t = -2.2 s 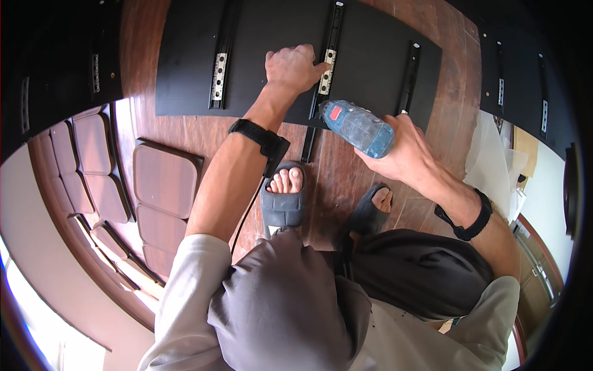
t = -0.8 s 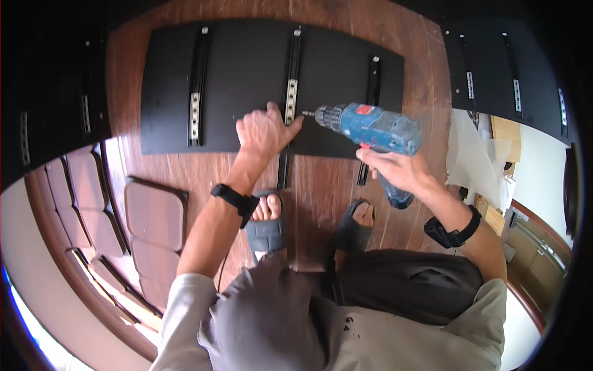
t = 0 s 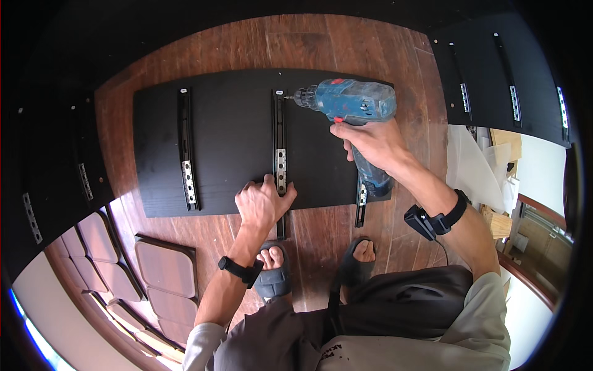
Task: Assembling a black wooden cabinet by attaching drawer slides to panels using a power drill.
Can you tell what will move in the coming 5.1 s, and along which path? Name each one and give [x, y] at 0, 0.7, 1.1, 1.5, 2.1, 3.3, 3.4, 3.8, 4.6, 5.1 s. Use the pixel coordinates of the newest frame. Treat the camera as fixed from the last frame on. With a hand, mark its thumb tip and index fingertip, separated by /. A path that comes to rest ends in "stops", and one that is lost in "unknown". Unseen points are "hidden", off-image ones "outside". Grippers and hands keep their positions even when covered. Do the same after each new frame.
blue cordless drill: [354, 104] [352, 108] [344, 106] [332, 101] [294, 86] [294, 100] [291, 101] [297, 113] [367, 159] [362, 146]
left hand: [288, 184]/[267, 188] [290, 180]/[268, 187] [288, 181]/[268, 187] [290, 181]/[269, 187] [289, 180]/[269, 186] [271, 192]/[256, 190] [273, 212]/[258, 204] [277, 212]/[264, 202] [279, 189]/[261, 188] [289, 211]/[268, 214]
right hand: [333, 128]/[337, 130] [331, 131]/[334, 133] [327, 130]/[331, 134] [323, 127]/[328, 127] [314, 108]/[318, 111] [319, 112]/[327, 114] [315, 111]/[324, 112] [316, 130]/[325, 120] [361, 192]/[365, 183] [347, 175]/[352, 156]

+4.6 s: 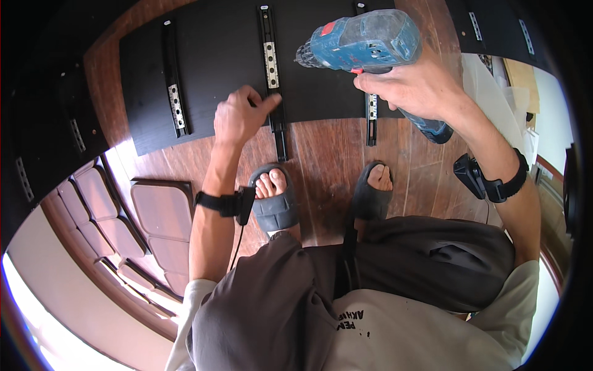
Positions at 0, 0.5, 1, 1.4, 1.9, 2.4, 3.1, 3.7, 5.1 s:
blue cordless drill: [366, 45] [359, 37] outside outside outside outside outside outside outside
left hand: [276, 105]/[257, 108] [291, 131]/[268, 138] [288, 131]/[273, 150] [288, 132]/[272, 154] [288, 131]/[274, 153] [289, 130]/[274, 153] [285, 126]/[281, 147] [291, 95]/[278, 58] [288, 89]/[277, 57]
right hand: [364, 80]/[369, 75] [344, 63]/[350, 51] [306, 17]/[321, 28] [302, 15]/[319, 27] [289, 10]/[309, 17] [292, 8]/[314, 17] [301, 2]/[317, 11] [300, 4]/[316, 14] [296, 6]/[308, 12]

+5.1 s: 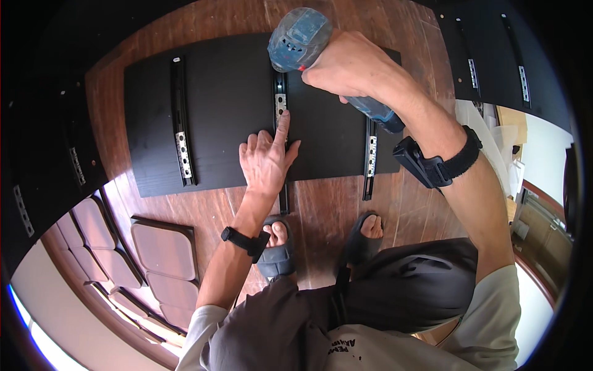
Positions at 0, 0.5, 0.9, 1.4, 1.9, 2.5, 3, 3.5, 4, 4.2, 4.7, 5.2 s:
blue cordless drill: [301, 42] [298, 43] [295, 47] [304, 48] [365, 145] [362, 150] [358, 158] [363, 178] [356, 181] [353, 188] [353, 193] [344, 169]
left hand: [292, 143]/[286, 111] [293, 142]/[287, 110] [293, 142]/[286, 111] [272, 182]/[261, 152] [274, 181]/[267, 154] [274, 182]/[268, 154] [272, 180]/[262, 151] [254, 189]/[265, 180] [259, 181]/[274, 182] [261, 181]/[275, 181] [266, 177]/[281, 175] [278, 181]/[271, 164]
right hand: [317, 72]/[326, 76] [317, 69]/[326, 77] [319, 66]/[327, 66] [339, 79]/[338, 72] [367, 174]/[360, 158] [361, 180]/[355, 165] [358, 185]/[357, 172] [355, 210]/[354, 201] [343, 215]/[343, 211] [343, 218]/[343, 208] [341, 220]/[340, 210] [341, 193]/[338, 183]

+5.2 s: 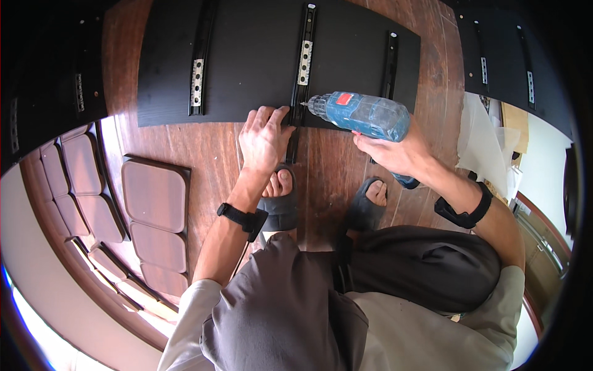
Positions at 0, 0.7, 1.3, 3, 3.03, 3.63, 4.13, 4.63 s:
blue cordless drill: [364, 115] [348, 116] [345, 113] outside outside outside outside outside
left hand: [289, 128]/[285, 109] [291, 129]/[288, 116] [294, 128]/[289, 117] [203, 99]/[190, 99] [203, 100]/[191, 98] [203, 115]/[191, 96] stops
right hand: [359, 138]/[356, 129] [351, 133]/[361, 126] [345, 133]/[363, 124] [394, 4]/[395, 2] outside outside/[261, 1] outside/[261, 7] outside/[257, 1]

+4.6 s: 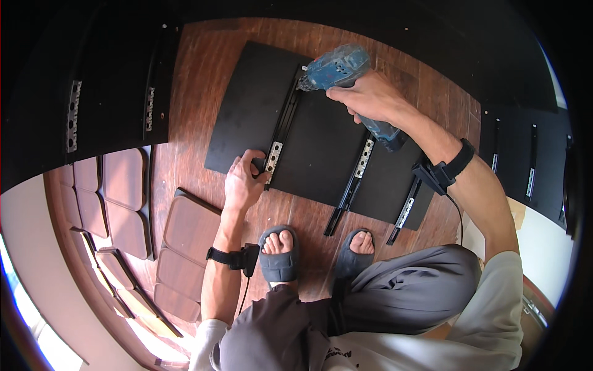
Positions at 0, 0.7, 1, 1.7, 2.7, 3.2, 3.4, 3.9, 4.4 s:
blue cordless drill: [338, 70] [321, 68] [329, 66] [357, 62] [348, 64] [350, 67] [350, 68] [336, 166] [340, 156]
black drawer slide with silver carriage: [283, 128] [283, 128] [283, 128] [286, 119] [284, 119] [282, 119] [282, 121] [271, 141] [271, 145]
left hand: [266, 176]/[260, 157] [267, 176]/[261, 157] [267, 175]/[261, 157] [286, 151]/[267, 145] [279, 165]/[277, 146] [280, 168]/[273, 149] [277, 170]/[262, 146] [275, 214]/[268, 199] [273, 222]/[271, 220]
right hand: [334, 94]/[345, 99] [323, 92]/[339, 96] [328, 92]/[341, 93] [343, 90]/[354, 94] [343, 94]/[347, 93] [341, 96]/[347, 98] [340, 98]/[347, 104] [334, 197]/[341, 199] [336, 188]/[341, 189]

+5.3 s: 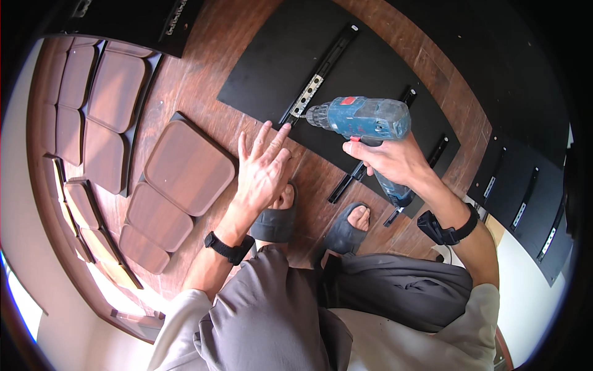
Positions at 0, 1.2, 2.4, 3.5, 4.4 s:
blue cordless drill: [366, 120] [357, 117] [346, 124] [438, 80] [415, 67]
black drawer slide with silver carriage: [320, 75] [317, 76] [315, 76] [328, 63] [327, 64]
left hand: [288, 161]/[283, 158] [289, 157]/[285, 149] [290, 154]/[288, 147] [311, 98]/[293, 92] [305, 104]/[289, 99]
right hand: [347, 146]/[353, 140] [341, 138]/[343, 129] [337, 146]/[350, 141] [410, 93]/[410, 95] [393, 81]/[392, 86]

